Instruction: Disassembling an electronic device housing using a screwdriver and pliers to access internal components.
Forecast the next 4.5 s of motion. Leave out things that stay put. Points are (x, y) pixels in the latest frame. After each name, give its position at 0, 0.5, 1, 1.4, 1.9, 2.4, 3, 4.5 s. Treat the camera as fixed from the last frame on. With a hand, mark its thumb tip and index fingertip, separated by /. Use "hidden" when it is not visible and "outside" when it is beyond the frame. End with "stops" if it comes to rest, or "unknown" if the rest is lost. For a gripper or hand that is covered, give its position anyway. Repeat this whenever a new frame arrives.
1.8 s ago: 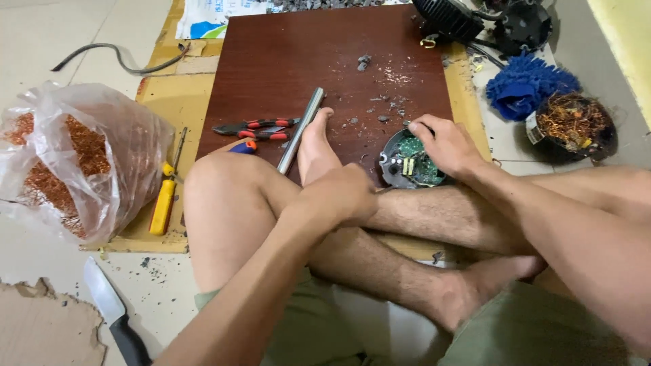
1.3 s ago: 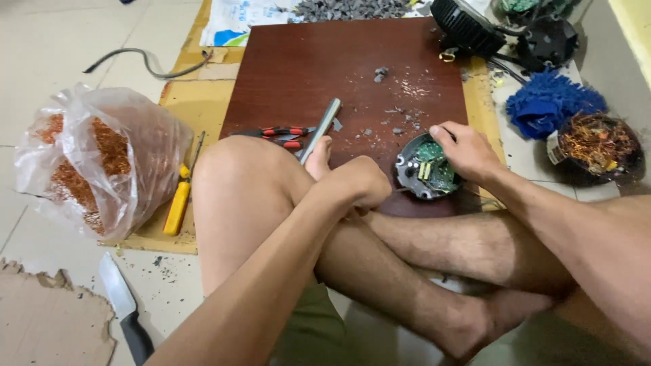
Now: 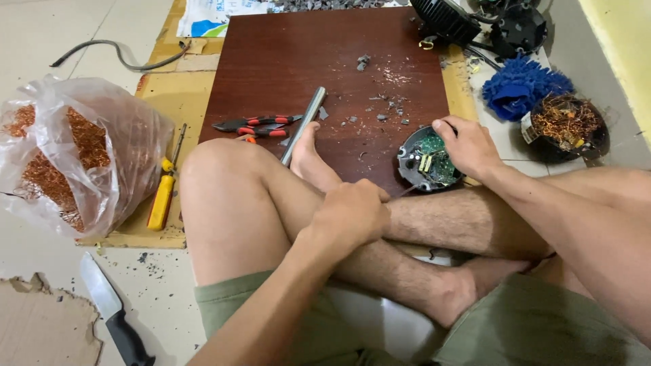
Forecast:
round black housing with green circuit board: (429, 159) (431, 159) (446, 152) (433, 161) (430, 156) (425, 162) (429, 161) (423, 163)
blue-handled long screwdriver: (395, 197) (401, 199) (407, 200) (403, 204) (398, 209) (382, 198) (384, 197) (385, 184)
left hand: (377, 209)/(384, 208) (409, 209)/(404, 208) (397, 217)/(407, 207) (412, 197)/(405, 199) (396, 224)/(398, 209) (377, 207)/(377, 197) (377, 206)/(382, 198) (376, 191)/(379, 188)
right hand: (435, 123)/(435, 126) (433, 123)/(430, 128) (452, 116)/(451, 123) (437, 124)/(433, 126) (442, 122)/(443, 125) (434, 132)/(432, 131) (441, 146)/(452, 138) (430, 150)/(437, 134)

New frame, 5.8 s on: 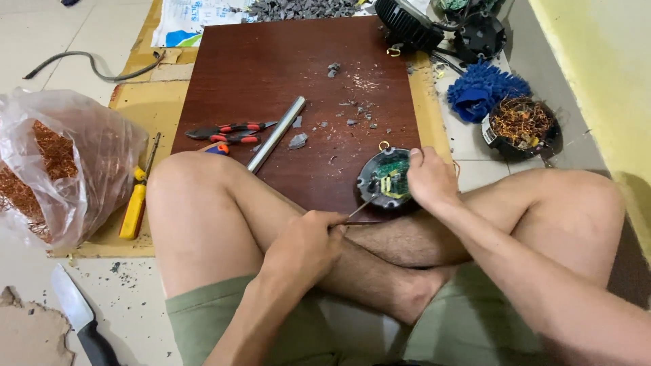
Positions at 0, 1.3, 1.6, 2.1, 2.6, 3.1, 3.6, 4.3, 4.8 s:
round black housing with green circuit board: (390, 179) (398, 178) (403, 184) (400, 177) (400, 175) (405, 181) stops
blue-handled long screwdriver: (347, 219) (376, 227) (368, 222) (381, 230) (383, 227) (381, 231) stops
left hand: (334, 232)/(345, 223) (366, 251)/(374, 233) (355, 231)/(366, 223) (374, 256)/(381, 237) stops
right hand: (412, 151)/(415, 160) (405, 141)/(412, 141) (401, 145)/(403, 146) (407, 141)/(411, 144) (410, 139)/(417, 139) (419, 145)/(421, 148) (421, 143)/(422, 147) (418, 144)/(422, 147) (397, 171)/(431, 143)

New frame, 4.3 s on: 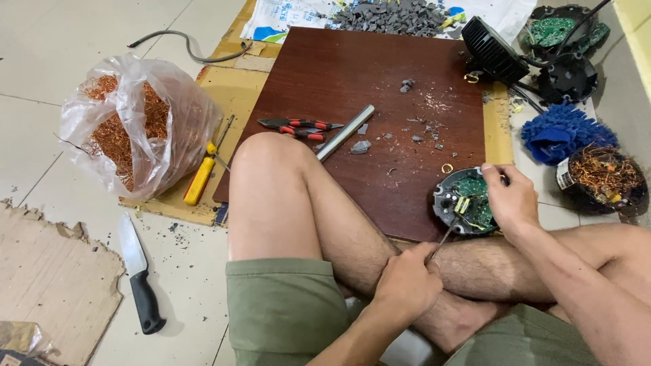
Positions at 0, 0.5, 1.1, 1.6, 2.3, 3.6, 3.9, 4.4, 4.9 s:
round black housing with green circuit board: (467, 202) (469, 202) (469, 202) (470, 202) (470, 202) (457, 202) stops
blue-handled long screwdriver: (438, 247) (440, 249) (440, 250) (441, 249) (441, 249) (415, 231) (418, 222) (415, 210) (411, 208)
left hand: (427, 270)/(433, 249) (429, 271)/(437, 250) (427, 274)/(437, 250) (431, 273)/(437, 252) (430, 273)/(439, 251) (402, 241)/(414, 233) (400, 235)/(406, 237) (390, 210)/(390, 221) (395, 207)/(386, 225)
right hand: (490, 168)/(491, 172) (463, 191)/(503, 170) (462, 202)/(504, 171) (463, 203)/(503, 170) (464, 202)/(505, 172) (462, 189)/(481, 171) (484, 163)/(480, 175) (484, 161)/(480, 174) (478, 161)/(473, 176)

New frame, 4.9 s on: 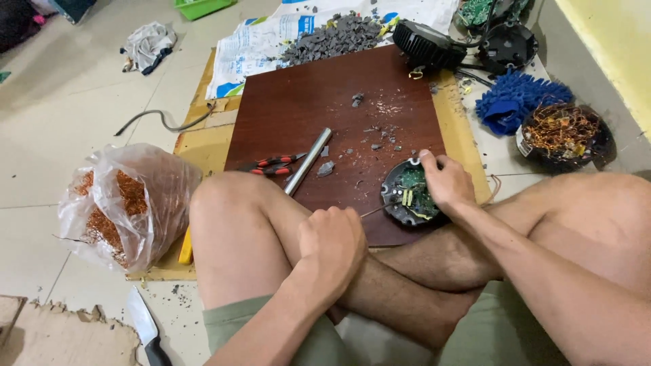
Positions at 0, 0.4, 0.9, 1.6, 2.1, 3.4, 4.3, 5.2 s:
blue-handled long screwdriver: (364, 216) (364, 215) (361, 195) (365, 207) (368, 217) (368, 213) (370, 222) (370, 239)
left hand: (348, 219)/(347, 237) (347, 216)/(344, 232) (354, 195)/(335, 196) (379, 246)/(367, 249) (358, 225)/(368, 222) (359, 219)/(359, 215) (353, 223)/(357, 227) (358, 250)/(371, 248)
right hand: (422, 153)/(427, 167) (418, 156)/(423, 168) (419, 157)/(426, 170) (421, 154)/(431, 170) (420, 154)/(432, 162) (399, 168)/(421, 185) (403, 167)/(429, 185) (413, 164)/(431, 178)

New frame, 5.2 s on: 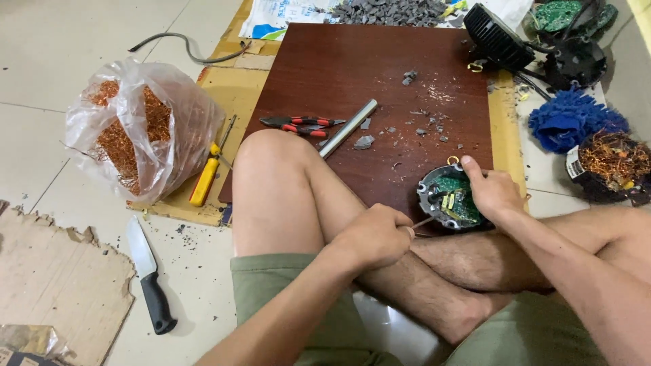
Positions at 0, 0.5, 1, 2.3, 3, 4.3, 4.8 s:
round black housing with green circuit board: (453, 198) (452, 196) (450, 195) (453, 188) (421, 197) (477, 192) (467, 181)
left hand: (401, 234)/(410, 235) (397, 241)/(404, 233) (399, 250)/(406, 243) (442, 212)/(443, 219) (460, 187)/(454, 185) (442, 203)/(441, 212) (451, 212)/(453, 214)
right hand: (462, 161)/(472, 179) (462, 156)/(473, 174) (464, 155)/(472, 185) (460, 150)/(468, 165) (452, 165)/(468, 175) (470, 152)/(474, 152) (487, 148)/(493, 148)

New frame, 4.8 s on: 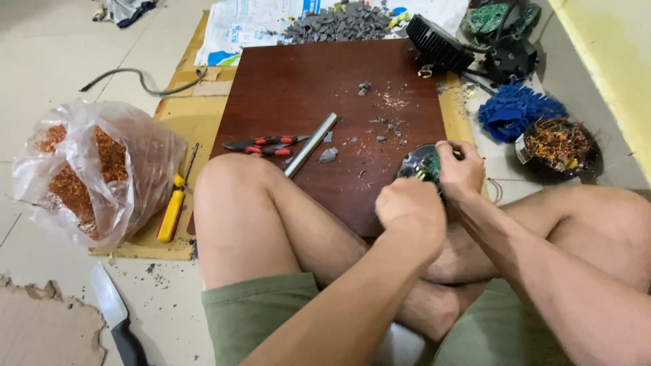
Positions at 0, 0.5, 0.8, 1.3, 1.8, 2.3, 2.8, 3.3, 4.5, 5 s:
round black housing with green circuit board: (426, 173) (431, 164) (443, 156) (420, 166) (421, 165) (424, 166) (425, 166) (426, 175) (428, 185) (435, 181)
blue-handled long screwdriver: hidden (385, 179) (370, 173) (348, 181) (361, 171) stops
red and black pliers: (262, 145) (262, 145) (262, 145) (262, 145) (262, 145) (265, 137) (303, 128) (382, 177) (386, 192) (353, 155)
left hand: (410, 205)/(413, 206) (371, 193)/(380, 189) (365, 188)/(366, 176) (343, 201)/(343, 188) (299, 141)/(283, 140) (291, 139)/(278, 140) (303, 137)/(281, 141) (358, 196)/(355, 176) (389, 194)/(383, 194) (339, 166)/(326, 164)
right hand: (439, 140)/(445, 140) (457, 139)/(460, 146) (474, 142)/(479, 154) (440, 154)/(458, 151) (435, 149)/(448, 144) (442, 148)/(447, 142) (443, 147)/(446, 143) (442, 149)/(445, 150) (443, 157)/(444, 157) (442, 148)/(445, 155)

